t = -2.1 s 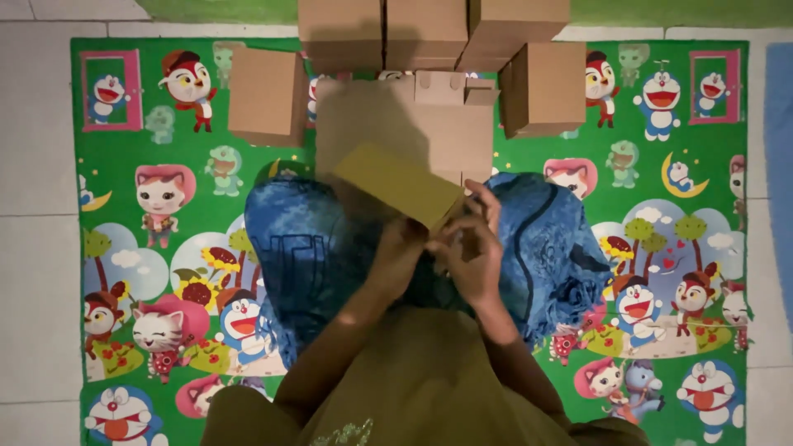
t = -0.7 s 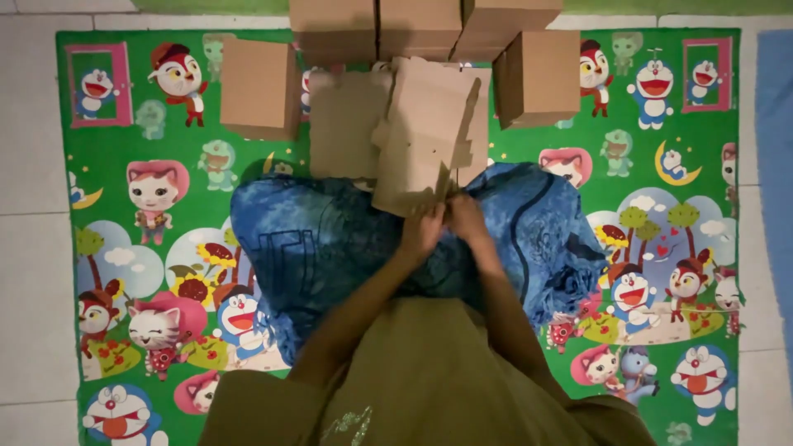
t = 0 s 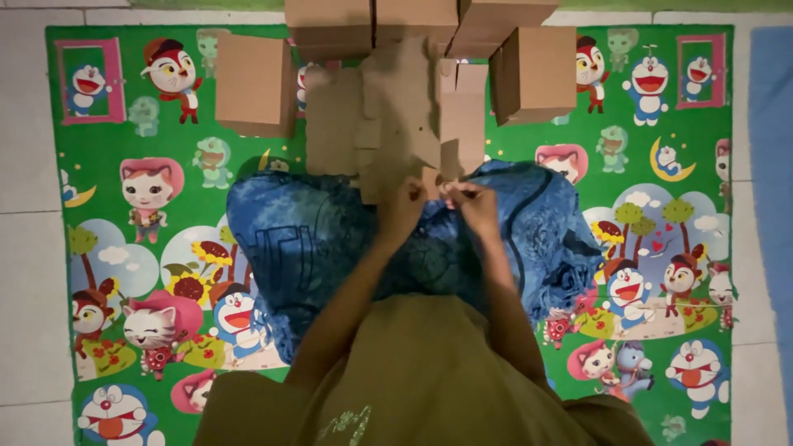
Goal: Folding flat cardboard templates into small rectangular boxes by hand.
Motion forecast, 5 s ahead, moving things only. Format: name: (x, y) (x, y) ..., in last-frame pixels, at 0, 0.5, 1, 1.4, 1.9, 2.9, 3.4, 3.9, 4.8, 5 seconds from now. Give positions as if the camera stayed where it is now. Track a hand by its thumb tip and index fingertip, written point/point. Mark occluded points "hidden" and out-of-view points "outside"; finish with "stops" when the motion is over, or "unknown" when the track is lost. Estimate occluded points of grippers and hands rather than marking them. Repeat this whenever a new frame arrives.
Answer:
small cardboard box with hinged lid: (400, 121) (403, 128) (407, 130) (415, 131) (401, 138) (396, 135) (403, 150) (402, 157) (406, 154) (409, 159)
left hand: (425, 191)/(420, 193) (437, 197)/(430, 188) (449, 197)/(450, 192) (377, 192)/(361, 173) (390, 207)/(381, 206) (442, 137)/(434, 126) (442, 182)/(440, 163) (442, 175)/(437, 164) (456, 196)/(447, 201) (448, 199)/(445, 209)
right hand: (445, 189)/(449, 189) (436, 191)/(437, 194) (429, 211)/(427, 202) (434, 200)/(441, 188) (450, 199)/(452, 192) (449, 177)/(449, 173) (446, 171)/(447, 173) (439, 178)/(445, 172) (441, 168)/(445, 153) (442, 173)/(448, 165)

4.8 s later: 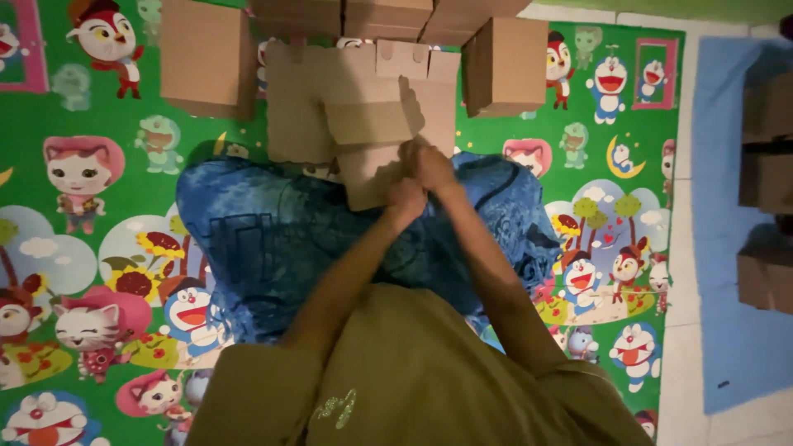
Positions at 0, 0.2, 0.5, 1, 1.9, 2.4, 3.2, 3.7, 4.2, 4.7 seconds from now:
small cardboard box with hinged lid: (375, 141) (379, 146) (377, 141) (349, 139) (360, 140) (366, 135) (359, 121) (357, 128) stops
left hand: (426, 185)/(416, 190) (417, 188)/(414, 198) (411, 202)/(406, 194) (362, 224)/(365, 206) (370, 187)/(370, 185) (376, 179)/(371, 182) (375, 152)/(379, 148) (384, 145)/(382, 163) (391, 171)/(388, 170) (385, 163)/(379, 169)
right hand: (411, 157)/(415, 141) (413, 162)/(418, 154) (427, 143)/(427, 143) (394, 115)/(373, 96) (406, 186)/(401, 183) (415, 172)/(414, 173) (385, 155)/(389, 157) (384, 162)/(387, 161) (386, 180)/(386, 160) (415, 155)/(419, 146)

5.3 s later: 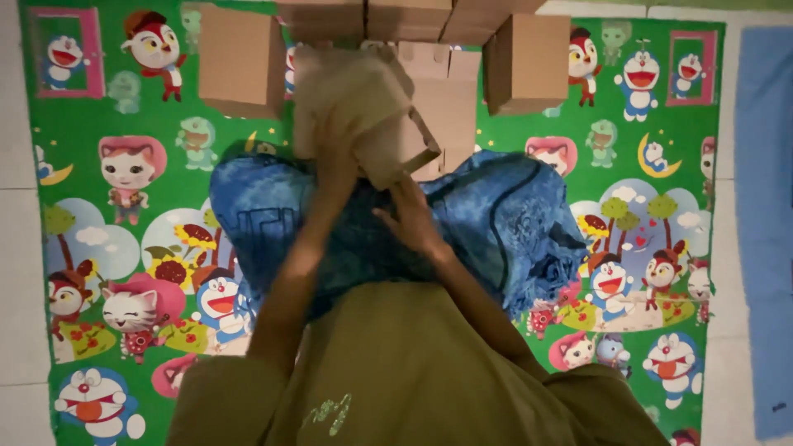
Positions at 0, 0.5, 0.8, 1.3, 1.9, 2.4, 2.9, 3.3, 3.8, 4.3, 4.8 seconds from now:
small cardboard box with hinged lid: (374, 115) (379, 128) (392, 137) (395, 141) (413, 148) (400, 159) (385, 168) (389, 172) (398, 171) (390, 173) (410, 136)
left hand: (374, 138)/(344, 104) (366, 179)/(363, 188) (365, 171)/(356, 173) (371, 166)/(362, 151) (370, 185)/(365, 168) (402, 164)/(394, 150) (406, 176)/(403, 174) (409, 176)/(400, 171) (412, 178)/(398, 170) (374, 179)/(374, 172) (388, 183)/(368, 166)
right hand: (380, 203)/(392, 172) (438, 169)/(447, 162) (429, 178)/(437, 167) (428, 170)/(434, 140) (466, 127)/(470, 117) (438, 164)/(439, 163) (410, 172)/(413, 170) (410, 180)/(420, 168) (405, 208)/(402, 181) (443, 173)/(432, 150) (405, 144)/(400, 116)

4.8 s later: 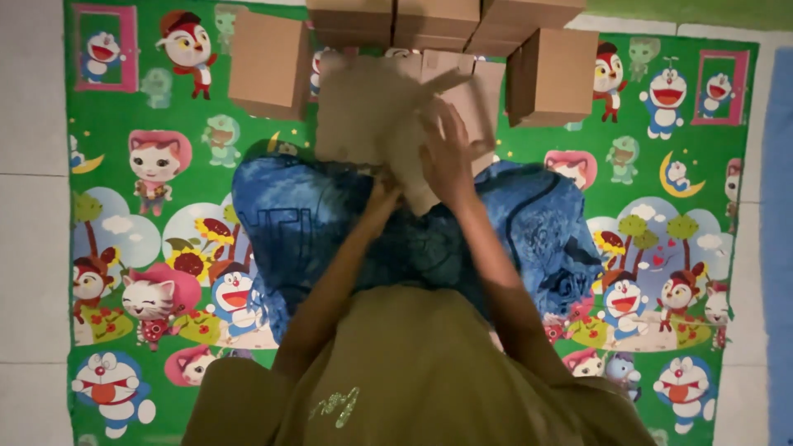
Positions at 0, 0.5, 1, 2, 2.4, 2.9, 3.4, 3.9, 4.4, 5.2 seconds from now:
small cardboard box with hinged lid: (431, 136) (424, 131) (430, 132) (419, 125) (427, 135) (464, 145) (450, 108) (418, 122) (424, 126) (427, 126)
left hand: (404, 182)/(386, 164) (403, 183)/(379, 161) (417, 183)/(413, 184) (424, 196)/(431, 183) (434, 214)/(443, 192) (380, 185)/(384, 172) (381, 186)/(383, 171) (381, 166)/(368, 149) (396, 153)/(388, 143) (397, 165)/(391, 158)
right hand: (428, 143)/(424, 116) (425, 199)/(424, 200) (435, 198)/(434, 201) (431, 195)/(432, 192) (430, 206)/(427, 200) (416, 188)/(413, 180) (458, 157)/(468, 139) (425, 153)/(439, 128) (450, 170)/(452, 168) (442, 153)/(454, 149)

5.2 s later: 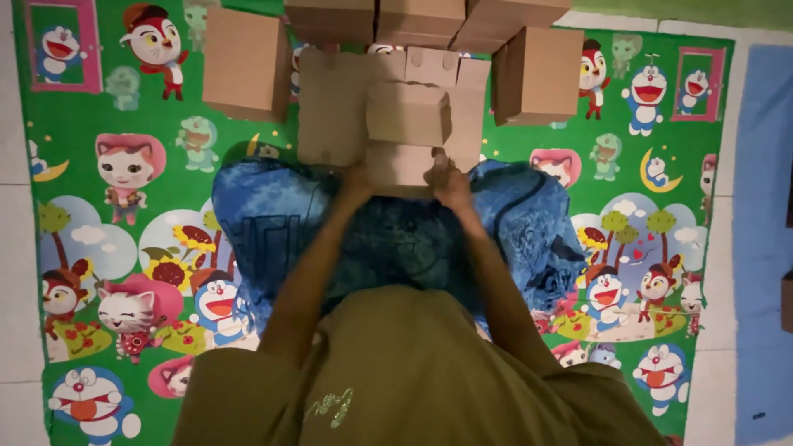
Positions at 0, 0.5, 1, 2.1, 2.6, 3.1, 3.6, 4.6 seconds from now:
small cardboard box with hinged lid: (406, 136) (409, 140) (411, 128) (410, 156) (409, 161) outside outside hidden
flat cardboard template: (347, 111) (347, 111) (347, 111) (347, 111) (347, 111) (347, 111) (347, 111) (402, 113)
left hand: (378, 175)/(372, 168) (385, 102)/(361, 98) (376, 95)/(375, 87) (378, 185)/(376, 148) (383, 170)/(376, 152) outside outside (361, 163)/(304, 145)
right hand: (422, 166)/(434, 161) (449, 103)/(463, 104) (461, 105)/(456, 78) (440, 196)/(430, 168) (432, 201)/(426, 179) (482, 182)/(481, 160) (517, 212)/(515, 195) (462, 165)/(479, 157)

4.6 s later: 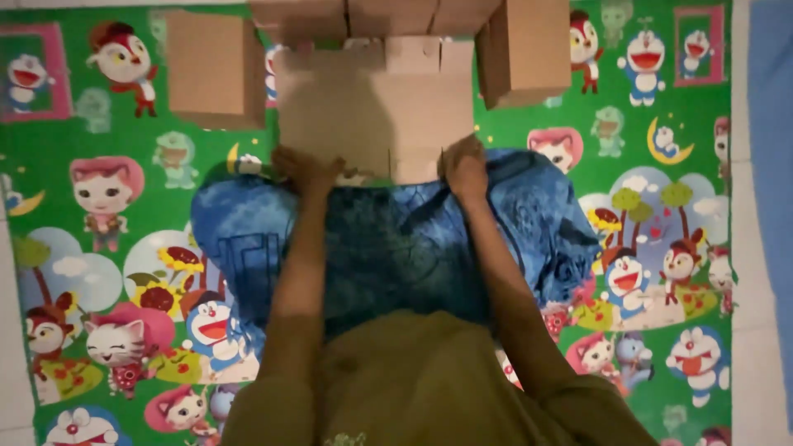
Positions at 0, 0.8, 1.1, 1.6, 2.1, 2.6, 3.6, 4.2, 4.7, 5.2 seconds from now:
flat cardboard template: (375, 109) (375, 103) (374, 100) (376, 104) (346, 112) (351, 106) (355, 108) (354, 95) (358, 94) (360, 103)
left hand: (343, 163)/(284, 149) (403, 188)/(386, 138) (422, 212)/(427, 206) (438, 222)/(448, 206) (415, 247)/(417, 233) (409, 176)/(409, 140) (415, 183)/(411, 146) (415, 182)/(415, 143) (419, 179)/(418, 139) (410, 179)/(405, 137)
right hand: (443, 156)/(460, 147) (452, 130)/(474, 116) (449, 127)/(461, 110) (431, 151)/(464, 114) (403, 164)/(419, 131) (412, 157)/(406, 136) (566, 192)/(568, 189) (410, 85)/(407, 55) (412, 82)/(409, 52) (415, 151)/(418, 136)

